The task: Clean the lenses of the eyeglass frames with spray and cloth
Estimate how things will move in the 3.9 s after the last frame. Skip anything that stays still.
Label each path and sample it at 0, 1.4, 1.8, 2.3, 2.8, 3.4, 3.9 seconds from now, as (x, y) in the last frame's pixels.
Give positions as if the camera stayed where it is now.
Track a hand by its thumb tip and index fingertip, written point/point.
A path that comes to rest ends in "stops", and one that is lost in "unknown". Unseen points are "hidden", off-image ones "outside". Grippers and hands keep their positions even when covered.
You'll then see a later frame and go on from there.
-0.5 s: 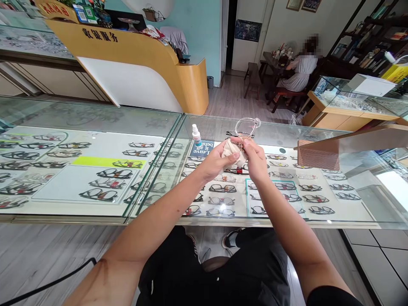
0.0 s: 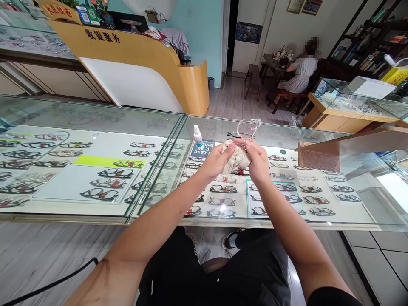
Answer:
clear-framed eyeglasses: (245, 137) (244, 136) (242, 138) (268, 130) (267, 133) (258, 164) (234, 134)
beige cleaning cloth: (236, 157) (235, 158) (232, 160) (240, 180) (237, 190) stops
left hand: (237, 144)/(240, 149) (245, 156)/(243, 151) (238, 145)/(236, 154) (255, 182)/(249, 179) (250, 171)/(248, 172) (244, 170)/(238, 136) (231, 144)/(217, 123)
right hand: (246, 142)/(234, 141) (246, 141)/(234, 142) (243, 143)/(231, 143) (283, 126)/(263, 132) (287, 129)/(261, 141) (277, 137)/(249, 170) (252, 146)/(257, 126)

